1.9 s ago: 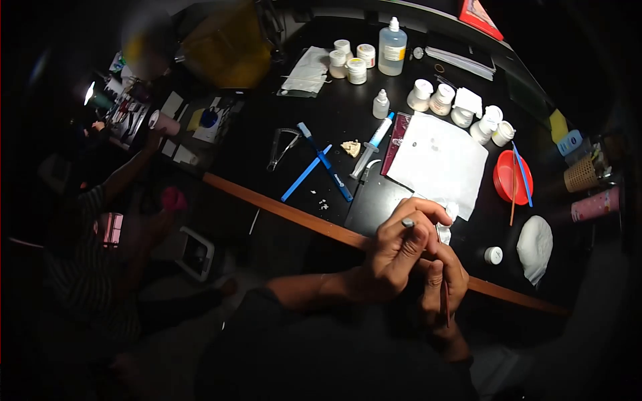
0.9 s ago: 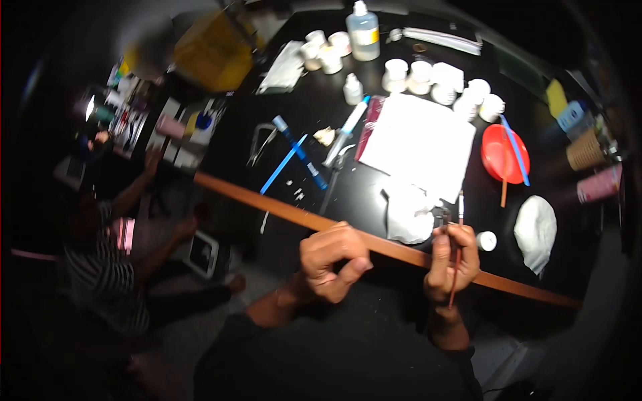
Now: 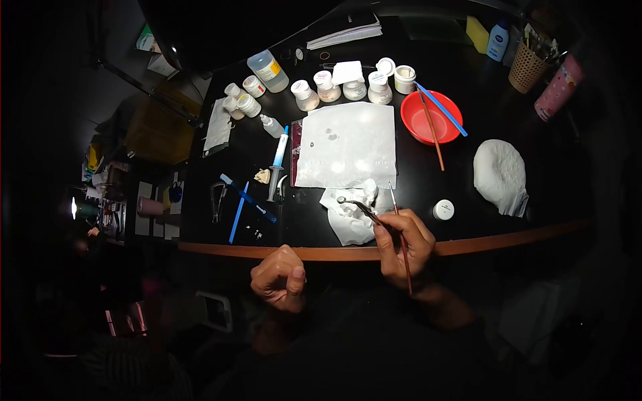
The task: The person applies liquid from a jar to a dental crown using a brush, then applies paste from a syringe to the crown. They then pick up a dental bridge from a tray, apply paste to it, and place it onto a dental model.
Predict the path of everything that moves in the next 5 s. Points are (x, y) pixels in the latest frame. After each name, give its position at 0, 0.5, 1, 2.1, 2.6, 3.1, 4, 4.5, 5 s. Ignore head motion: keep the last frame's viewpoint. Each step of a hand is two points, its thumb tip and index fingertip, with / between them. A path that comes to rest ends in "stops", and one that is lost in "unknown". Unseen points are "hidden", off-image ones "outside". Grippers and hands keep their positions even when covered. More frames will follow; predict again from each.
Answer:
thin red-handled brush: (403, 246) (399, 247) (394, 247) hidden hidden hidden hidden hidden (392, 254)
metal locking tweezers: (367, 212) (366, 213) (365, 211) (432, 209) hidden hidden hidden hidden (365, 210)
pink plastic cup: (150, 207) (150, 207) (150, 207) (149, 208) hidden hidden (539, 86) (547, 89) (534, 94)
left hand: (301, 265)/(298, 281) outside/(106, 378) (116, 370)/(51, 328) (156, 205)/(145, 214) unknown
right hand: (378, 227)/(379, 218) (373, 226)/(374, 218) (373, 228)/(373, 220) (423, 232)/(424, 220) unknown

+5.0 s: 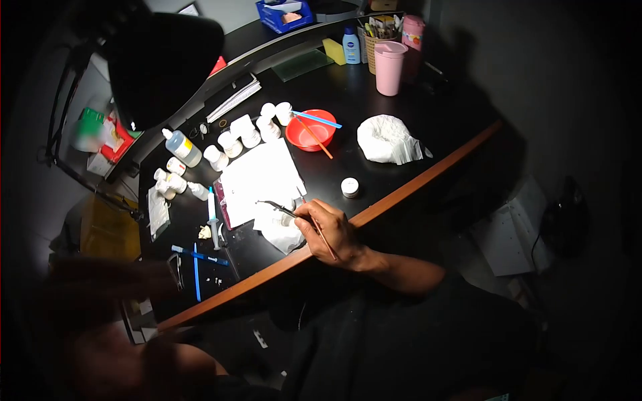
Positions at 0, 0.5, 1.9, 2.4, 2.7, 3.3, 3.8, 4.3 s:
thin red-handled brush: (322, 234) (327, 233) (355, 205) (360, 202) (290, 228) (258, 246) (269, 236) (266, 238)
metal locking tweezers: (284, 210) (288, 211) (257, 235) (229, 257) (213, 252) (221, 252) stops
small dental crown: hidden hidden (259, 219) (224, 237) (206, 240) hidden hidden hidden
small jar of beige paste: (350, 189) (350, 189) (345, 189) (347, 191) (274, 228) (248, 253) (249, 253) (245, 258)
small round white jar lid: (350, 185) (350, 185) (347, 186) (352, 188) (284, 225) (253, 250) (265, 235) (264, 237)
left hand: (282, 330)/(271, 304) (106, 391)/(81, 372) (257, 238)/(262, 232) (237, 259)/(236, 252) (251, 272)/(223, 245) (252, 263)/(235, 249) (257, 263)/(236, 248) (257, 265)/(232, 253)
right hand: (299, 221)/(299, 216) (300, 221)/(299, 219) (336, 193)/(332, 182) (342, 196)/(340, 187) (269, 235)/(267, 219) (239, 262)/(238, 245) (258, 244)/(253, 236) (256, 243)/(251, 234)

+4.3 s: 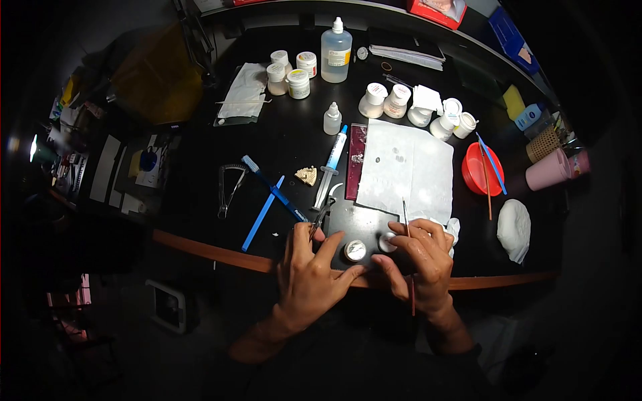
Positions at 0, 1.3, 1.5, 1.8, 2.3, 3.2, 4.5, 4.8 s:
thin red-handled brush: (410, 261) (394, 298) (399, 296) (424, 292) (428, 274) (402, 303) (404, 297) (408, 299)
metal locking tweezers: (318, 220) (323, 219) (323, 221) (319, 227) (325, 225) (316, 233) (306, 243) (323, 284)
small dental crown: hidden (338, 200) (335, 203) (331, 207) (339, 205) (328, 215) (311, 225) (332, 268)
left hand: (362, 267)/(341, 235) (350, 264)/(349, 239) (349, 266)/(351, 239) (347, 266)/(352, 241) (358, 272)/(354, 245) (358, 269)/(344, 257) (330, 290)/(317, 272) (325, 293)/(322, 277)
right hand: (390, 253)/(395, 242) (386, 289)/(375, 274) (385, 286)/(381, 272) (386, 275)/(396, 267) (389, 265)/(399, 262) (377, 281)/(381, 272) (389, 286)/(398, 276) (391, 295)/(399, 286)

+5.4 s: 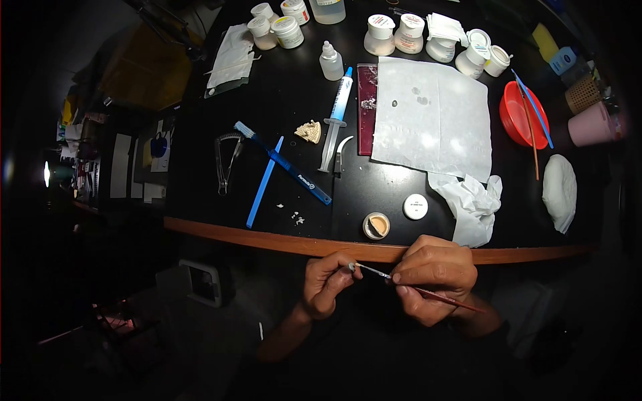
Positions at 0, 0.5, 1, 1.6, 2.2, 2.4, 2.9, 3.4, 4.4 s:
thin red-handled brush: (421, 291) (421, 294) (426, 292) (433, 289) (435, 294) (423, 291) (421, 295) (430, 289) (428, 284)
metal locking tweezers: (341, 271) (342, 272) (347, 272) (356, 268) (355, 266) (351, 263) (352, 262) (350, 262) (355, 227)
small dental crown: (352, 266) (352, 268) (359, 268) (369, 270) (366, 265) (362, 254) (364, 254) (362, 254) (373, 207)
left hand: (345, 270)/(356, 275) (347, 269)/(357, 275) (352, 270)/(357, 275) (350, 269)/(352, 263) (351, 267)/(351, 264) (351, 267)/(352, 268) (350, 264)/(354, 262) (349, 265)/(352, 263) (378, 242)/(368, 212)
right hand: (402, 283)/(398, 280) (395, 285)/(393, 282) (401, 284)/(400, 281) (410, 282)/(408, 281) (410, 286)/(410, 283) (403, 279)/(402, 277) (398, 280)/(397, 280) (409, 276)/(411, 274) (409, 261)/(410, 256)

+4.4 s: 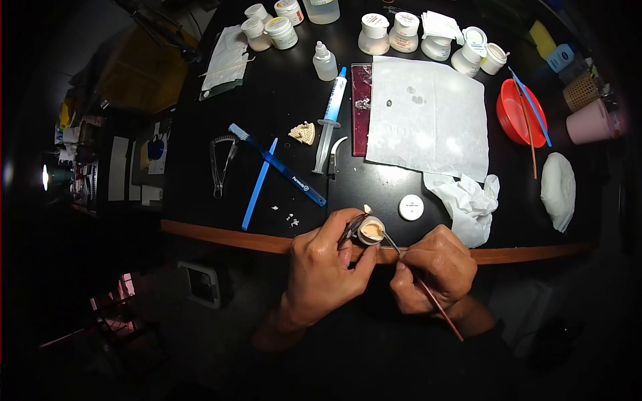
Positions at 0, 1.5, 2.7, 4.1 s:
thin red-handled brush: (423, 286) (425, 286) (442, 280) (431, 273)
metal locking tweezers: (350, 229) (355, 232) (326, 249) (341, 245)
small dental crown: (367, 209) (374, 215) (336, 237) (347, 232)
left hand: (373, 243)/(362, 214) (378, 245)/(365, 221) (331, 257)/(338, 239) (333, 245)/(343, 261)
right hand: (404, 263)/(405, 257) (401, 260)/(402, 255) (423, 256)/(429, 247) (414, 247)/(418, 241)

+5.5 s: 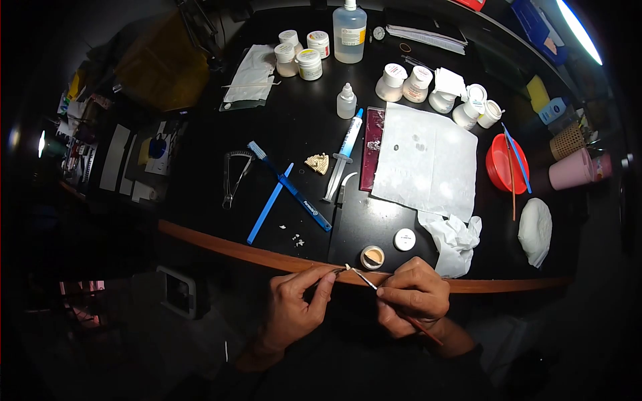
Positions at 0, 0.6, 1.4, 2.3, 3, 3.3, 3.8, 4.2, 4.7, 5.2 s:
thin red-handled brush: (399, 309) (397, 310) (404, 305) (410, 302) (410, 302) (407, 301) (405, 304) (400, 310) (402, 311) (421, 301)
metal locking tweezers: (335, 272) (336, 272) (332, 276) (330, 284) (331, 284) (331, 281) (333, 279) (333, 278) (333, 279) (323, 275)
small dental crown: (347, 267) (348, 268) (347, 276) (346, 282) (347, 282) (346, 278) (347, 277) (348, 274) (348, 274) (343, 271)
left hand: (333, 273)/(339, 269) (333, 273)/(338, 267) (328, 282)/(332, 266) (328, 288)/(330, 269) (329, 290)/(330, 271) (330, 288)/(330, 270) (328, 287)/(330, 268) (329, 285)/(330, 267) (328, 285)/(330, 268) (345, 285)/(330, 272)
right hand: (381, 297)/(379, 293) (377, 297)/(374, 292) (386, 297)/(384, 292) (387, 297)/(387, 293) (386, 296)/(386, 293) (385, 294)/(385, 291) (383, 297)/(383, 292) (381, 300)/(378, 295) (382, 301)/(380, 297) (402, 285)/(404, 279)

